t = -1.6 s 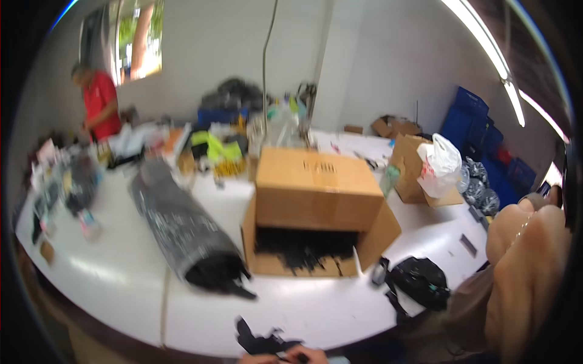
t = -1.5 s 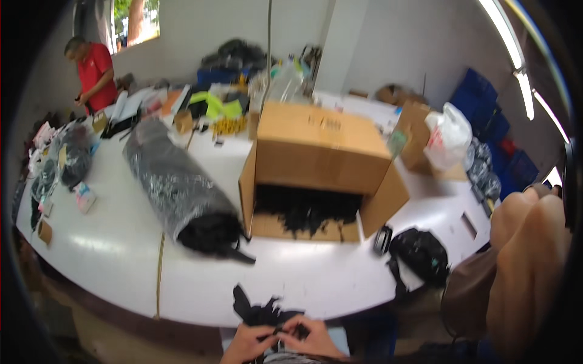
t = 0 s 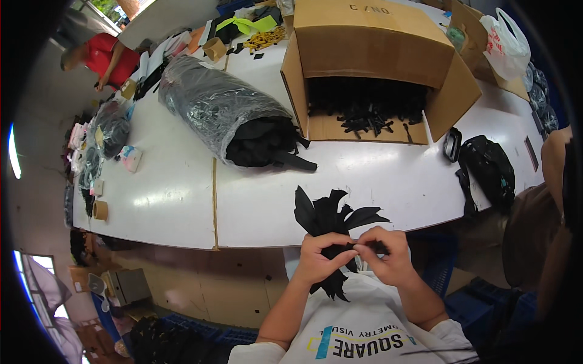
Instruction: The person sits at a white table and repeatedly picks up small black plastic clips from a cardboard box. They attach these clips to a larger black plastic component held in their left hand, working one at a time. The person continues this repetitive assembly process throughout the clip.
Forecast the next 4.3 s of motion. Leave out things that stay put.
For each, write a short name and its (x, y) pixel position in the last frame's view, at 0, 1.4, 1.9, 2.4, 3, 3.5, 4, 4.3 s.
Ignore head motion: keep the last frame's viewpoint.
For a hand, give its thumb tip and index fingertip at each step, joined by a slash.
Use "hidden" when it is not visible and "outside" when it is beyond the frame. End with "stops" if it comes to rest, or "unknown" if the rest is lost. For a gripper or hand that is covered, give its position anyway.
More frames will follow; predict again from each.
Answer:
bundle of black fabric strips: (328, 232) (323, 232) (303, 231) (334, 243) (326, 242) (307, 235) (304, 231) (317, 233)
black zipper tape strip: (372, 246) (377, 218) (405, 242) (376, 257) (373, 244) (386, 235) (398, 226) (405, 220)
small black zipper pull clip: (407, 132) (407, 132) (407, 132) (407, 132) (407, 132) (413, 128) (415, 138) (379, 222)
left hand: (354, 251)/(352, 241) (342, 253)/(345, 246) (320, 236)/(327, 231) (358, 265)/(352, 261) (348, 251)/(344, 245) (328, 242)/(324, 240) (324, 240)/(319, 245) (340, 243)/(335, 245)
right hand: (358, 248)/(361, 246) (389, 207)/(380, 221) (423, 232)/(411, 234) (355, 265)/(359, 265) (353, 239)/(355, 246) (406, 131)/(413, 124) (412, 129)/(414, 130) (389, 225)/(388, 227)

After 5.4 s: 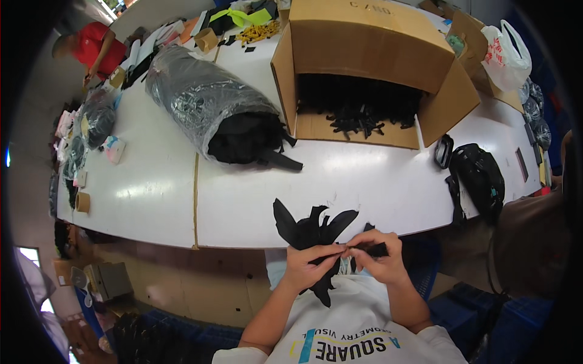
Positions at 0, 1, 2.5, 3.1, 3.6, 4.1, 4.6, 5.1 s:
bundle of black fabric strips: (312, 242) (315, 243) (311, 244) (312, 244) (313, 245) (310, 241) (305, 246) (301, 243)
black zipper tape strip: (372, 248) (368, 257) (361, 257) (362, 256) (361, 258) (361, 254) (352, 253) (359, 256)
small black zipper pull clip: (346, 250) (345, 256) (339, 255) (341, 256) (341, 257) (342, 253) (336, 258) (342, 247)
left hand: (335, 254)/(340, 245) (342, 256)/(340, 251) (342, 257)/(338, 251) (340, 259)/(337, 253) (340, 258)/(337, 254) (338, 255)/(336, 248) (331, 260)/(326, 253) (327, 256)/(322, 248)
right hand: (354, 252)/(351, 245) (354, 258)/(347, 249) (355, 265)/(345, 250) (349, 260)/(346, 251) (348, 261)/(345, 252) (347, 258)/(345, 244) (337, 257)/(331, 246) (337, 259)/(339, 253)

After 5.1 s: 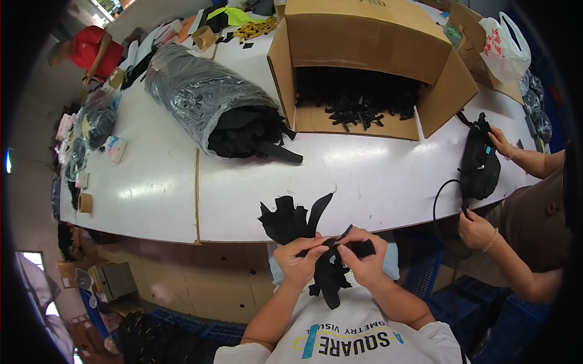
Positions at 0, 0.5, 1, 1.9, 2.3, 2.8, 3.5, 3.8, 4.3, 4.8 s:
bundle of black fabric strips: (301, 235) (302, 241) (307, 248) (310, 245) (308, 245) (308, 252) (313, 248) (313, 248) (316, 245) (320, 244)
black zipper tape strip: (359, 248) (359, 261) (358, 272) (365, 271) (365, 267) (364, 279) (362, 273) (362, 272) (366, 264) (367, 250)
small black zipper pull clip: (341, 237) (345, 246) (348, 255) (342, 254) (341, 253) (345, 256) (343, 258) (343, 256) (340, 258) (341, 253)
left hand: (327, 247)/(322, 240) (333, 259)/(326, 249) (341, 265)/(334, 253) (337, 261)/(335, 252) (333, 258)/(335, 252) (330, 265)/(335, 260) (334, 263)/(338, 257) (333, 263)/(337, 257) (337, 264)/(339, 255) (341, 263)/(343, 256)
right hand: (337, 251)/(340, 244) (337, 259)/(339, 252) (345, 269)/(344, 261) (344, 264)/(345, 258) (340, 264)/(346, 249) (340, 270)/(341, 261) (341, 268)/(344, 261) (340, 266)/(343, 260) (342, 263)/(345, 255) (342, 256)/(347, 252)

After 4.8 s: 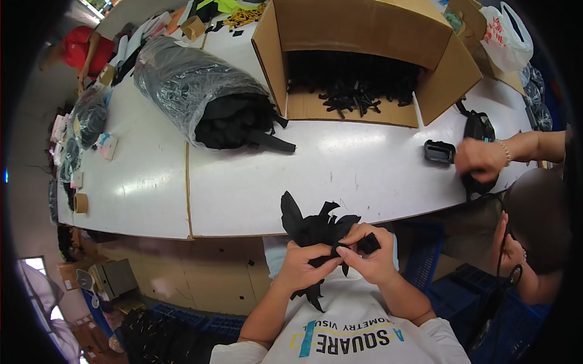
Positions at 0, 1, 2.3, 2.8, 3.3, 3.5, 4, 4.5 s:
bundle of black fabric strips: (315, 238) (313, 236) (301, 228) (319, 230) (308, 232) (302, 230) (281, 233) (269, 232)
black zipper tape strip: (364, 245) (358, 252) (364, 253) (367, 250) (357, 248) (359, 244) (365, 178) (360, 146)
left hand: (338, 257)/(340, 251) (342, 256)/(342, 246) (322, 248)/(334, 242) (352, 265)/(342, 257) (342, 254)/(335, 248) (333, 246)/(332, 241) (313, 241)/(310, 238) (300, 238)/(295, 244)
right hand: (338, 251)/(344, 247) (344, 250)/(350, 246) (352, 257)/(355, 252) (350, 261)/(356, 264) (343, 243)/(343, 253) (344, 239)/(345, 244) (337, 137)/(341, 133) (335, 113)/(336, 107)

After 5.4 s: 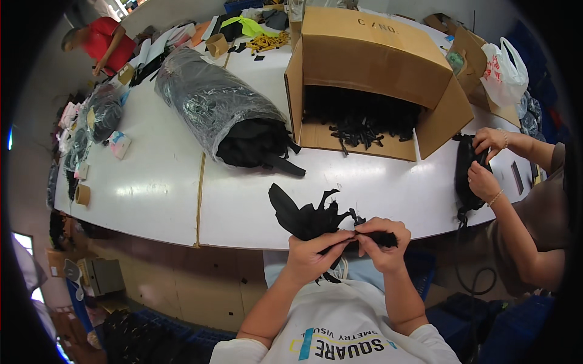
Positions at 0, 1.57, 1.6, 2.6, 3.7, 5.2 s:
bundle of black fabric strips: (312, 229) (308, 233) (308, 232) (310, 234) (309, 237) (298, 250)
black zipper tape strip: (377, 238) (371, 249) (371, 248) (366, 252) (364, 252) (361, 266)
small black zipper pull clip: (353, 222) (343, 228) (343, 228) (344, 233) (340, 237) (342, 244)
left hand: (344, 240)/(349, 230) (339, 246)/(341, 238) (338, 245)/(340, 238) (339, 249)/(339, 241) (338, 248)/(337, 242) (330, 262)/(327, 257)
right hand: (359, 235)/(360, 228) (351, 245)/(355, 238) (350, 245)/(354, 238) (350, 248)/(348, 240) (350, 246)/(347, 238) (337, 264)/(341, 256)

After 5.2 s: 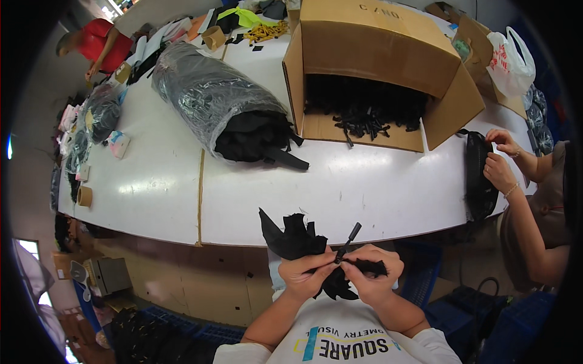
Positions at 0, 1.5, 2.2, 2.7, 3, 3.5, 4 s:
bundle of black fabric strips: (302, 249) (304, 250) (309, 247) (311, 254) (311, 257) (312, 257) (316, 252)
black zipper tape strip: (368, 266) (364, 277) (367, 281) (364, 287) (364, 289) (367, 281) (367, 273)
small black zipper pull clip: (348, 242) (355, 247) (344, 261) stops
left hand: (336, 261)/(333, 257) (337, 262)/(338, 255) (338, 269)/(341, 259) (338, 271)/(342, 267) (339, 274)/(341, 272) (344, 273)/(342, 268) (342, 273)/(343, 267)
right hand: (343, 264)/(347, 255) (351, 272)/(351, 262) (348, 273)/(352, 268) (340, 279)/(346, 271) (342, 281)/(346, 272) (343, 276)/(348, 268) (346, 273)/(349, 263)

